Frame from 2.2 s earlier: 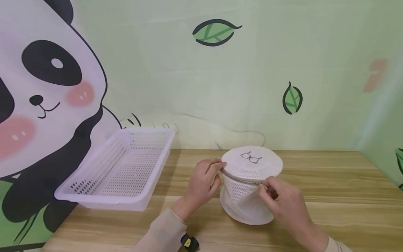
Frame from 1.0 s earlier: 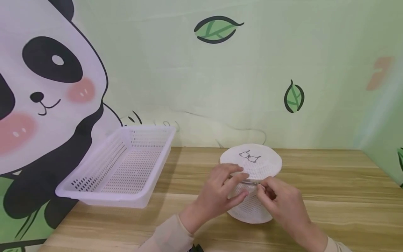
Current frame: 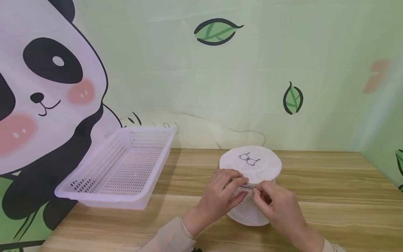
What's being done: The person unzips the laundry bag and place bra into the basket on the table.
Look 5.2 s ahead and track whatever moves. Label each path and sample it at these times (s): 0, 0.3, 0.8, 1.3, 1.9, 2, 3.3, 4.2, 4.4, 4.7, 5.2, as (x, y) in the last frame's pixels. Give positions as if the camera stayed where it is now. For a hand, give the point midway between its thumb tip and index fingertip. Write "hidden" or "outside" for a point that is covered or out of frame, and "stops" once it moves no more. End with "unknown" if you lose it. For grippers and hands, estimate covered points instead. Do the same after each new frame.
left hand: (241, 181) (239, 180) (237, 180) (234, 179) (232, 179) (232, 179) (229, 178) (227, 176) (226, 175) (224, 173) (221, 171)
right hand: (251, 190) (249, 191) (248, 192) (249, 192) (250, 191) (250, 191) (252, 189) (254, 186) (255, 186) (256, 184) (257, 184)

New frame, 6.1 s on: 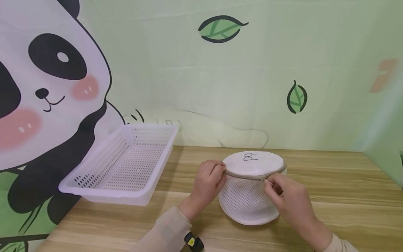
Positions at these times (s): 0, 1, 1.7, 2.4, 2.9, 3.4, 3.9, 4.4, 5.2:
left hand: (220, 167) (218, 163) (225, 166) (240, 174) (245, 179) (243, 180) (240, 180) (237, 179) (232, 176)
right hand: (261, 182) (262, 182) (257, 186) (255, 187) (252, 190) (249, 192) (248, 193) (249, 192) (251, 191)

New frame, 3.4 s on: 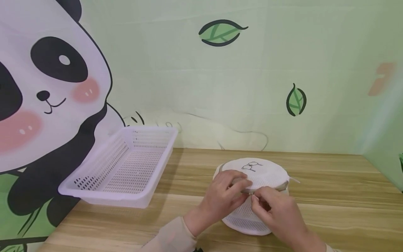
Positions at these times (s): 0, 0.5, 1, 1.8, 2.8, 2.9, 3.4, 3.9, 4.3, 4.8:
white mesh laundry bag: (253, 196) (252, 196) (251, 196) (249, 197) (247, 198) (247, 198) (246, 198) stops
left hand: (243, 183) (239, 182) (237, 182) (232, 179) (227, 175) stops
right hand: (249, 195) (248, 196) (249, 195) (251, 194) (254, 192) (254, 192) (254, 191) (255, 192) (257, 191) (259, 190)

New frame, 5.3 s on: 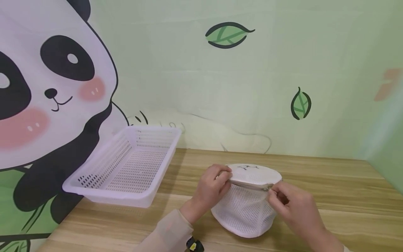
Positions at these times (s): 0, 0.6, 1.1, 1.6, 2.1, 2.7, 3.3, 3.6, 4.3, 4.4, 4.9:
white mesh laundry bag: (246, 200) (247, 201) (249, 202) (250, 202) (250, 202) (250, 202) (250, 202) (250, 202) (250, 206) (250, 206) (249, 209)
left hand: (225, 173) (228, 173) (230, 173) (228, 170) (223, 166) (222, 162) (226, 165) (225, 168) (223, 169) (222, 170) (222, 173)
right hand: (265, 192) (265, 190) (270, 186) (276, 177) (271, 165) (263, 164) (257, 164) (255, 165) (248, 174) (247, 175) (243, 179)

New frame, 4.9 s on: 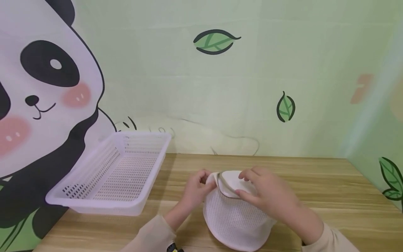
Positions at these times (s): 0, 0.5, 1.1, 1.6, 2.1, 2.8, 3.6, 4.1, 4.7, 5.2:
left hand: (213, 176) (213, 180) (211, 187) (211, 189) stops
right hand: (233, 181) (232, 186) (233, 190) (236, 191) (239, 181) (256, 162) (281, 154) (288, 156) (293, 166) (300, 181)

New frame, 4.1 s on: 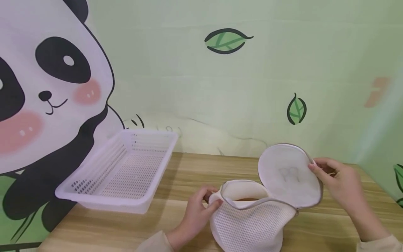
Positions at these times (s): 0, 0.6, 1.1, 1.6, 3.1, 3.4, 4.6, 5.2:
right hand: (299, 160) (304, 171) (310, 186) (310, 201) (313, 183) (313, 177) (296, 179) (281, 195)

